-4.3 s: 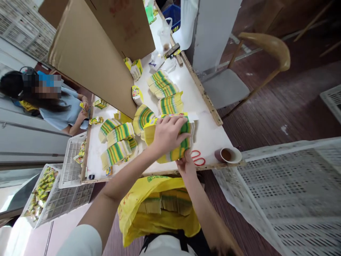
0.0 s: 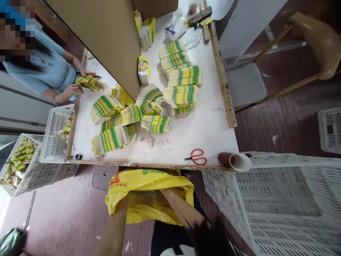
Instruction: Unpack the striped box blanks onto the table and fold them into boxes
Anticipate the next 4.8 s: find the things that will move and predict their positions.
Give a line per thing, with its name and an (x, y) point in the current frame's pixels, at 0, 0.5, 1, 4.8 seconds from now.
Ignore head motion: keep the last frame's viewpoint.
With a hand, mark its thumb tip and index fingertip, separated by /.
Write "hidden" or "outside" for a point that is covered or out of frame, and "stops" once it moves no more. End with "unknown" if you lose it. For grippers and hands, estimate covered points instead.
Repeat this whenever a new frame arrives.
double bundle of striped box blanks: hidden hidden (150, 208) (160, 149)

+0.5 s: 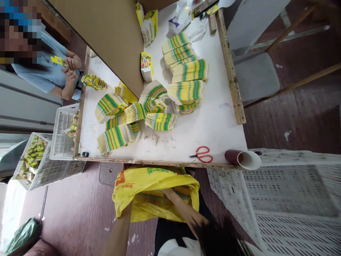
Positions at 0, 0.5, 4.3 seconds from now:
double bundle of striped box blanks: hidden (155, 204) (164, 147)

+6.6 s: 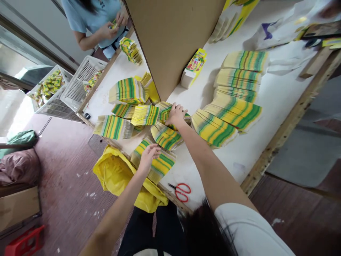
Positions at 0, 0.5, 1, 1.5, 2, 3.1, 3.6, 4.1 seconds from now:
fanned stack of yellow-green box blanks: (172, 114) (170, 114) (170, 114) (170, 116) (171, 114) (175, 134) outside outside
left hand: (157, 147)/(156, 145) (141, 174)/(143, 172) (150, 167)/(150, 166) (150, 173)/(150, 173) (144, 174)/(146, 172) (134, 187)/(137, 167) outside/(108, 222) outside
right hand: (167, 124)/(174, 105) (168, 122)/(174, 106) (171, 125)/(175, 104) (169, 125)/(173, 111) (173, 122)/(176, 108) (170, 136)/(178, 106) outside outside

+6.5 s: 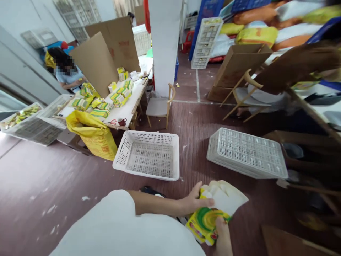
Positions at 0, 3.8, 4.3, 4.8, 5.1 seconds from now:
fanned stack of yellow-green box blanks: (215, 211) hidden (135, 103) stops

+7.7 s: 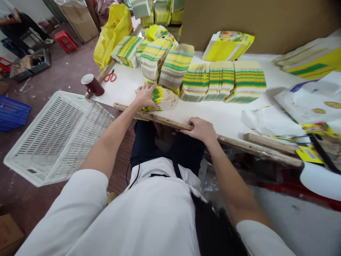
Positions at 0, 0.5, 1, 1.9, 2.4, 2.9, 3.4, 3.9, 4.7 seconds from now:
fanned stack of yellow-green box blanks: (160, 98) (158, 99) (154, 99) (153, 100) (153, 103) (166, 110) (184, 118) (185, 117) (182, 119)
small stack of striped box blanks: (248, 81) (248, 81) (248, 81) (248, 81) (248, 81) (248, 81) (248, 81) (245, 78) (250, 73)
left hand: (158, 109)/(156, 85) (157, 110)/(156, 86) (156, 109)/(154, 85) (155, 109)/(153, 86) (154, 112)/(154, 90) (164, 107)/(173, 90) (191, 102)/(193, 105) (196, 101)/(195, 97) (137, 59)/(127, 60)
right hand: (181, 130)/(189, 127) (181, 129)/(188, 127) (180, 128)/(187, 127) (180, 129)/(186, 126) (180, 129)/(186, 126) (179, 129)/(184, 119) (209, 106)/(203, 107) (234, 86)/(260, 71) (235, 81)/(258, 72)

